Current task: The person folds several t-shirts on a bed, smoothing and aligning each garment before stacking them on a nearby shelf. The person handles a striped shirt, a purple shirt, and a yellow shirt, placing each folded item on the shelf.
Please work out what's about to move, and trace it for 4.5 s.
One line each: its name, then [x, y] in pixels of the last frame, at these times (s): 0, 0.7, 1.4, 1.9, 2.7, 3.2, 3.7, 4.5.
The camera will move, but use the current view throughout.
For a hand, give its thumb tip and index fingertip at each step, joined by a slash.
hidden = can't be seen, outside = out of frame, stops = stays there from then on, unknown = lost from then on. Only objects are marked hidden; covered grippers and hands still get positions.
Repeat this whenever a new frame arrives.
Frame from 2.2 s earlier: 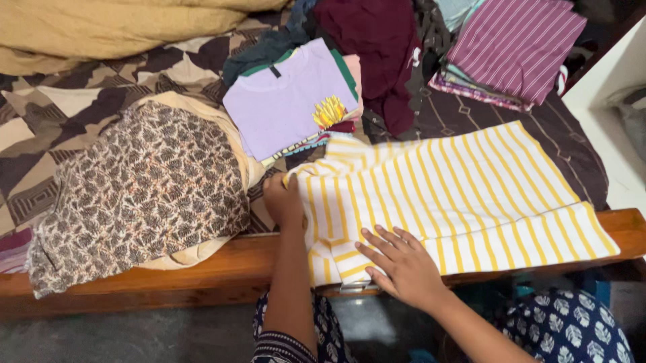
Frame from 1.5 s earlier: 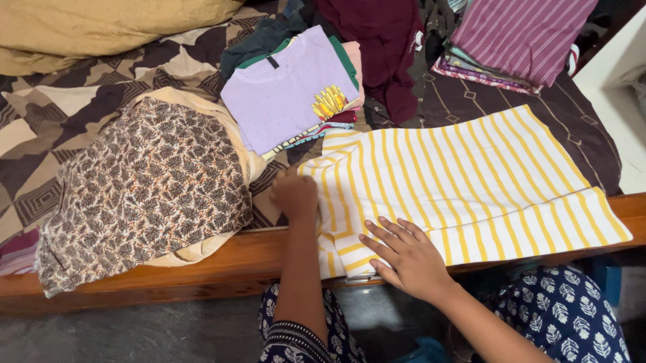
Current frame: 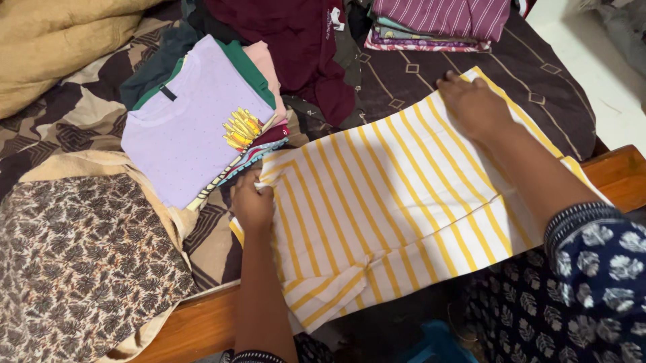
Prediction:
yellow and white striped t-shirt: [404, 202] [402, 220] [404, 218] [407, 218] [410, 212] [410, 211] [402, 210] [406, 218]
left hand: [265, 187]/[260, 172] [250, 224]/[247, 205] [262, 235]/[264, 231] [269, 236]/[258, 235] [240, 224]/[224, 230] [229, 222]/[230, 224] [240, 230]/[200, 221] [268, 266]/[287, 230]
right hand: [445, 99]/[437, 81] [502, 141]/[497, 128] [507, 142]/[502, 140] [504, 139]/[500, 139] [506, 136]/[504, 140] [509, 137]/[507, 139] [503, 140]/[503, 142] [505, 142]/[505, 144]

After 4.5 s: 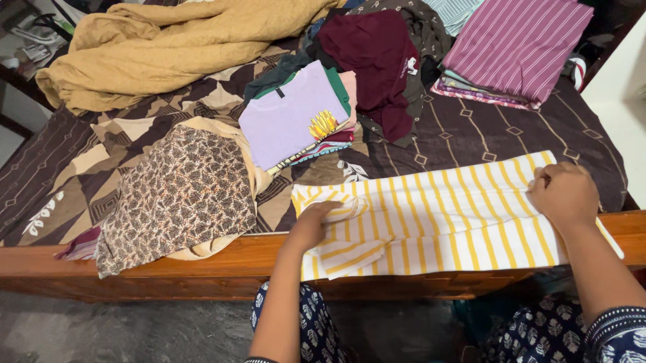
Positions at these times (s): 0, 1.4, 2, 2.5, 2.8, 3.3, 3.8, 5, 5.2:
yellow and white striped t-shirt: [439, 220] [434, 220] [432, 219] [431, 218] [432, 217] [433, 221] [433, 222] [392, 220] [387, 221]
left hand: [320, 228]/[341, 204] [347, 205]/[328, 189] [367, 230]/[357, 215] [363, 228]/[356, 214] [362, 227]/[354, 214] [376, 229]/[364, 210] stops
right hand: [541, 178]/[543, 181] [543, 170]/[567, 162] [551, 170]/[563, 165] [530, 188]/[530, 178] [539, 175]/[538, 177] [483, 182]/[497, 171] [480, 189]/[496, 169] [407, 214]/[413, 203] [407, 242]/[403, 223]

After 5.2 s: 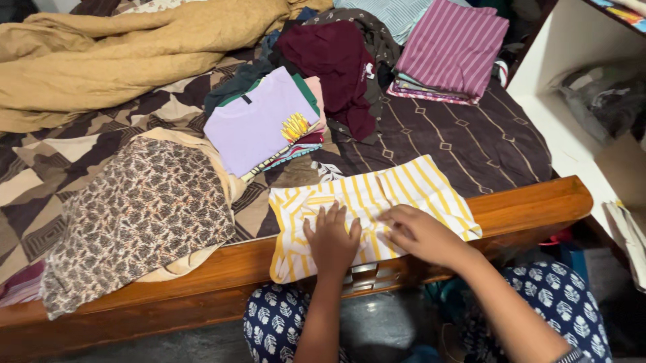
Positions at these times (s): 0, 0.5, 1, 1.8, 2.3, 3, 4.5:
yellow and white striped t-shirt: [368, 217] [368, 216] [362, 217] [360, 218] [360, 226] [346, 220] [324, 234]
left hand: [356, 222]/[343, 209] [425, 267]/[427, 240] [407, 252]/[404, 241] [396, 201]/[391, 186] [472, 203]/[452, 180] [405, 194]/[405, 169] [358, 264]/[359, 232]
right hand: [392, 232]/[384, 215] [471, 234]/[481, 222] [476, 243]/[466, 233] [468, 237]/[470, 234] [471, 237]/[472, 235] [510, 226]/[497, 218] [433, 261]/[416, 261]

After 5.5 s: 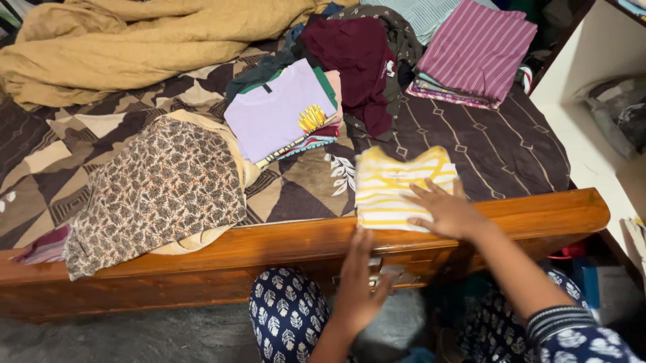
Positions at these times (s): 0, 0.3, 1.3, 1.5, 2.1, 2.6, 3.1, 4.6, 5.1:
yellow and white striped t-shirt: [404, 192] [404, 194] [407, 192] [406, 188] [406, 192] [412, 191] [410, 183] [402, 204] [386, 222]
left hand: [391, 274]/[366, 234] [369, 256]/[360, 234] [377, 219]/[363, 216] [380, 220]/[367, 207] [375, 227]/[367, 203] [375, 226]/[368, 207] [370, 219]/[370, 204] [370, 239]/[351, 226] [365, 250]/[339, 206]
right hand: [414, 214]/[407, 187] [419, 215]/[418, 199] [457, 210]/[463, 195] [408, 188]/[407, 172] [374, 165]/[375, 163] [366, 169]/[373, 165] [389, 200]/[394, 176] [384, 254]/[388, 238] [380, 250]/[378, 244]

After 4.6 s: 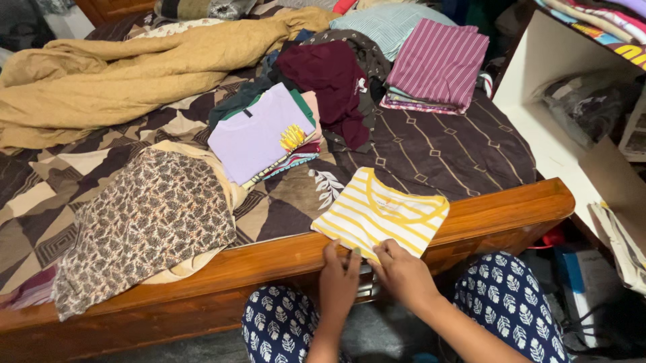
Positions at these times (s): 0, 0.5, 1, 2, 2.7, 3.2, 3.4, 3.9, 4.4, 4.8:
yellow and white striped t-shirt: [384, 215] [370, 232] [427, 229] outside outside outside outside hidden hidden hidden
lavender t-shirt with fries print: [259, 133] [259, 133] [259, 133] [259, 133] [259, 133] [259, 133] [259, 133] [259, 133] [259, 133] [249, 144]
left hand: [357, 251]/[338, 239] [353, 261]/[325, 221] [503, 248]/[486, 191] [417, 198]/[399, 188] unknown
right hand: [371, 264]/[374, 249] [366, 261]/[364, 254] [475, 222]/[451, 194] outside outside outside outside [409, 199]/[417, 188] [408, 197]/[418, 189] [404, 192]/[414, 184]

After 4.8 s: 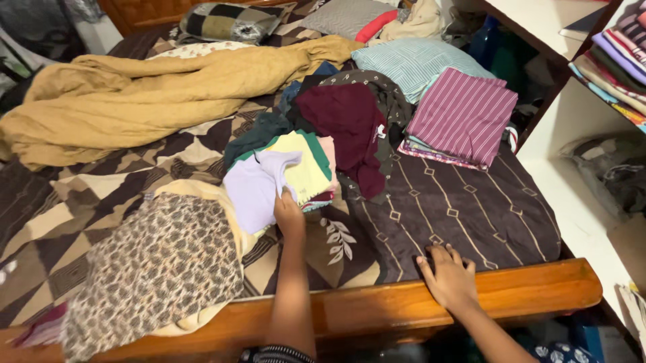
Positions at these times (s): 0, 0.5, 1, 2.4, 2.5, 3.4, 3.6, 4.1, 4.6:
lavender t-shirt with fries print: [258, 188] [386, 284] [363, 289] [394, 301] [391, 298] [387, 328] [418, 285] [482, 264] [419, 145]
left hand: [288, 191]/[286, 186] [375, 335]/[377, 307] [304, 307]/[310, 286] [320, 335]/[307, 308] [319, 331]/[310, 305] [292, 351]/[283, 325] [238, 294]/[239, 282] [256, 207]/[282, 204] [191, 102]/[220, 89]
right hand: [419, 258]/[429, 247] [425, 285]/[429, 269] [431, 338]/[438, 307] [538, 283]/[531, 280] [576, 294]/[566, 297] [535, 296]/[519, 274] [615, 232]/[605, 212] outside outside/[628, 90]

